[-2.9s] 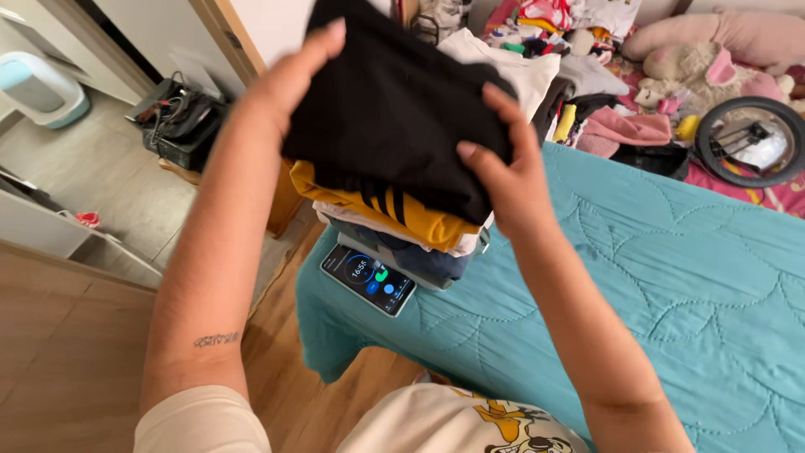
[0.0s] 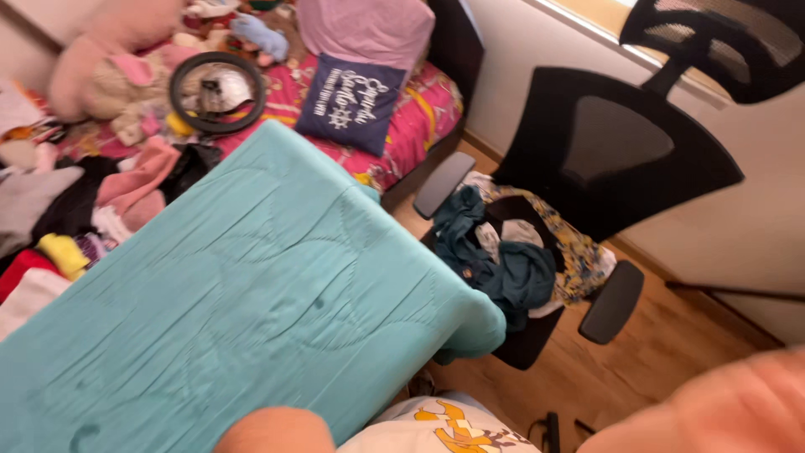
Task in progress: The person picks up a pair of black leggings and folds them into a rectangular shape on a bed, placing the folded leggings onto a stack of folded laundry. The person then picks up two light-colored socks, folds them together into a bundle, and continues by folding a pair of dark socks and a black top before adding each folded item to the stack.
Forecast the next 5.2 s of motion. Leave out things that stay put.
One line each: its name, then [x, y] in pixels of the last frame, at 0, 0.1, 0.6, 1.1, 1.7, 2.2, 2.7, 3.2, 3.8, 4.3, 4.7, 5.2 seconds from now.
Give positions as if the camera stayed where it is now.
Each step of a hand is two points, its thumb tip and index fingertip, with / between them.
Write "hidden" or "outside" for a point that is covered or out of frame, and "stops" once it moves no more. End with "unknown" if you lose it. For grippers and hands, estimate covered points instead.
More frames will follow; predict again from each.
light sock with hearts: [488, 240] [488, 240] [488, 240] [501, 243] [452, 235] [226, 354] [224, 342] [187, 370] [158, 389] [196, 386] [203, 415] [212, 420]
light sock with hearts: [521, 233] [521, 233] [521, 233] [527, 243] [457, 206] [184, 385] [185, 381] outside outside stops
left hand: outside/[410, 432] [425, 314]/[446, 320] [453, 230]/[454, 227] [454, 216]/[456, 217] [427, 245]/[410, 207] [180, 388]/[181, 373] [259, 379]/[214, 352] [122, 393]/[104, 382] [200, 381]/[210, 380] [189, 377]/[196, 380] [172, 414]/[171, 406] [199, 398]/[213, 405]
right hand: [745, 258]/[747, 236] [671, 252]/[673, 238] [509, 238]/[514, 230] [513, 258]/[513, 253] [470, 245]/[478, 233] [286, 318]/[269, 309] [279, 328]/[278, 298] [246, 337]/[234, 330] [218, 399]/[231, 373] [238, 369]/[242, 371] [246, 350]/[242, 362] [225, 365]/[229, 355]

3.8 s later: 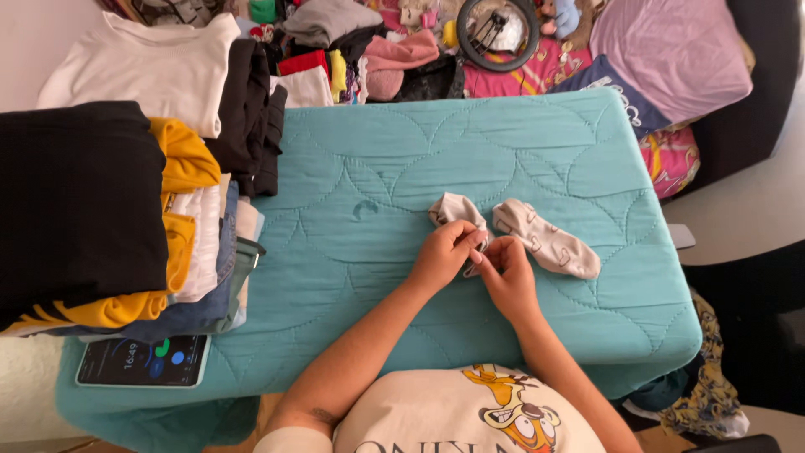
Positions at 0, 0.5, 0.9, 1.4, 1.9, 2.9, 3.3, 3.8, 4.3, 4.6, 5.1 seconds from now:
light sock with hearts: [459, 216] [472, 234] [478, 257] [479, 265] [472, 255] [459, 214] [456, 210] [451, 219] [449, 215] [449, 215] [442, 208]
left hand: [485, 233]/[484, 238] [467, 224]/[466, 230] [470, 240]/[466, 234] [475, 244]/[479, 256] [439, 252]/[438, 242] [421, 205]/[414, 203] [426, 192]/[415, 192] [411, 202]/[403, 200] [410, 203]/[396, 199] [407, 205]/[385, 202] [392, 193]/[382, 197]
right hand: [476, 255]/[491, 245] [496, 247]/[493, 250] [511, 239]/[502, 244] [500, 237]/[504, 232] [444, 219]/[437, 218] [513, 185]/[512, 194] [501, 202]/[514, 180] [503, 205]/[509, 192] [505, 184]/[516, 167] [488, 207]/[510, 178] [517, 193]/[531, 174]

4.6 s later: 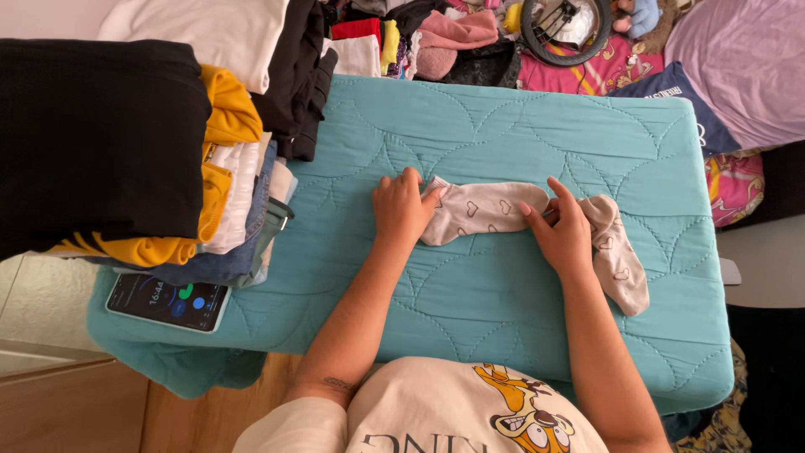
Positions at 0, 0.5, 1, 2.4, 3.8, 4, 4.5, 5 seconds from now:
light sock with hearts: [482, 209] [475, 201] [463, 210] stops
light sock with hearts: [616, 255] [616, 255] [624, 238] [484, 208] [480, 202] [467, 202] [462, 196] [460, 199]
left hand: [439, 191]/[417, 185] [426, 177]/[415, 179] [499, 232]/[493, 190] [429, 177]/[418, 196] [430, 175]/[428, 167] [430, 179]/[427, 162] [425, 192]/[414, 168] [414, 177]/[388, 162]
right hand: [524, 207]/[553, 180] [558, 197]/[578, 180] [622, 220]/[619, 226] [554, 223]/[569, 194] [540, 190]/[547, 177] [529, 191]/[542, 183] [496, 214]/[505, 194] [530, 199]/[528, 192]

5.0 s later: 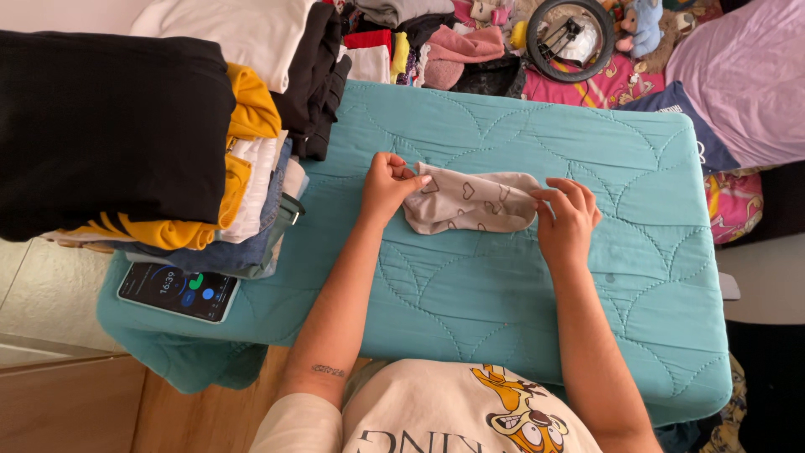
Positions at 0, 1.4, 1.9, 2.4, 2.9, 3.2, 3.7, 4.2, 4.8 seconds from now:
light sock with hearts: [468, 214] [468, 214] [468, 214] [440, 197] [453, 205] [486, 181] [487, 171] [488, 188] [474, 224]
light sock with hearts: [470, 200] [473, 202] [473, 202] [443, 194] [453, 202] [487, 181] [488, 171] [488, 188] [474, 224]
left hand: [426, 178]/[400, 164] [433, 240]/[442, 216] [489, 248]/[499, 214] [479, 265]/[485, 231] [442, 199]/[419, 188] [487, 188]/[469, 181] [484, 180]/[484, 185] [464, 176]/[465, 177] [484, 183]/[486, 182]
right hand: [537, 204]/[536, 197] [517, 217]/[519, 208] [511, 207]/[540, 185] [469, 205]/[478, 183] [475, 209]/[496, 204] [491, 197]/[510, 200] [492, 187]/[503, 165] [514, 189]/[512, 187] [483, 221]/[474, 216]

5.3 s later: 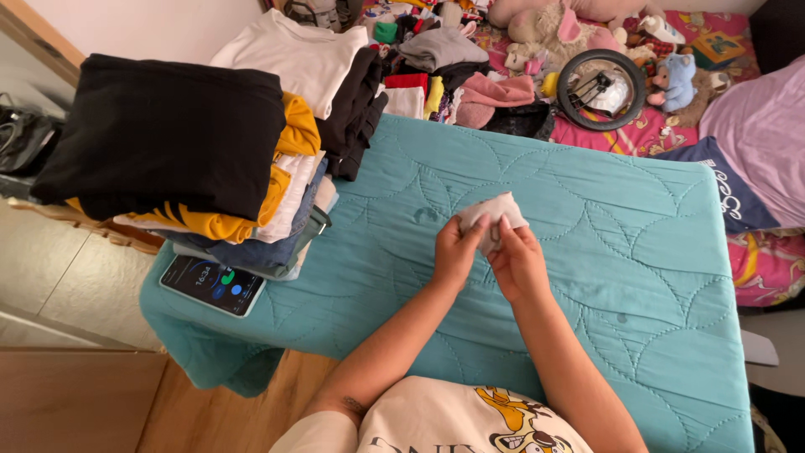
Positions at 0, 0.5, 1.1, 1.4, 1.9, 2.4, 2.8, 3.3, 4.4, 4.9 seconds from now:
light sock with hearts: [491, 216] [387, 192] [351, 215] stops
light sock with hearts: [491, 216] [387, 192] [351, 215] stops
dark navy sock: hidden hidden hidden hidden hidden [628, 422] [628, 422] [628, 422] [799, 361] [532, 312]
dark navy sock: hidden hidden hidden hidden hidden outside outside outside [766, 426] [564, 376]
left hand: [487, 219]/[485, 213] [388, 187]/[371, 187] [447, 267]/[441, 239] [486, 299]/[483, 257] [483, 285]/[483, 251] [539, 283]/[528, 254] [544, 277]/[539, 257] [543, 271]/[537, 252] [540, 292]/[542, 270] [462, 297]/[482, 291]
right hand: [503, 216]/[498, 220] [488, 228]/[491, 233] [479, 238]/[480, 239] [568, 309]/[561, 296] outside outside outside/[725, 448] outside outside [605, 292]/[600, 299]

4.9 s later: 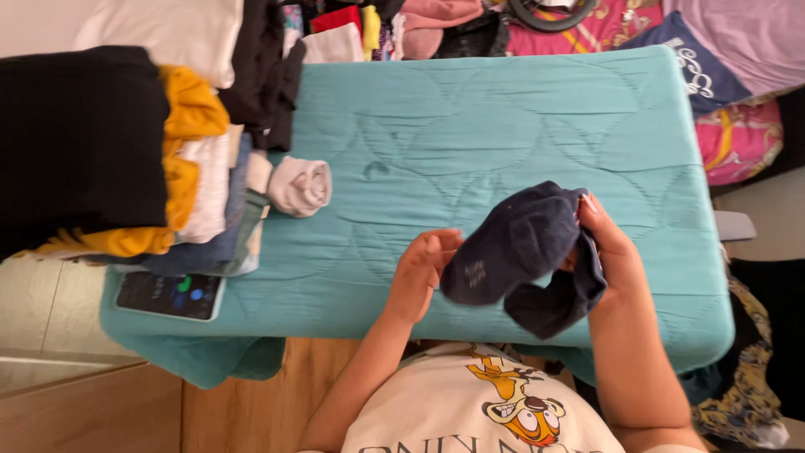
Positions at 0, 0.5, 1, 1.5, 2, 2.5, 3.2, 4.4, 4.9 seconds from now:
dark navy sock: [513, 242] [453, 210] [449, 206] [451, 198] [495, 211] [504, 222] [508, 196] [465, 204] [464, 200]
dark navy sock: [556, 299] [545, 257] [600, 205] [610, 193] stops
left hand: [437, 243]/[458, 231] [392, 217]/[393, 203] [445, 217]/[430, 199] [470, 223]/[450, 202] [468, 211]/[462, 208] [475, 223]/[466, 224] [435, 218]/[432, 223] [413, 214]/[401, 216] [510, 219]/[510, 182]
right hand: [585, 203]/[581, 212] [527, 182]/[533, 188] [620, 135]/[628, 136] [501, 198]/[511, 169] [502, 228]/[514, 184] [512, 239]/[522, 200] [544, 222]/[581, 167] [506, 199]/[524, 164] [578, 185]/[610, 162]

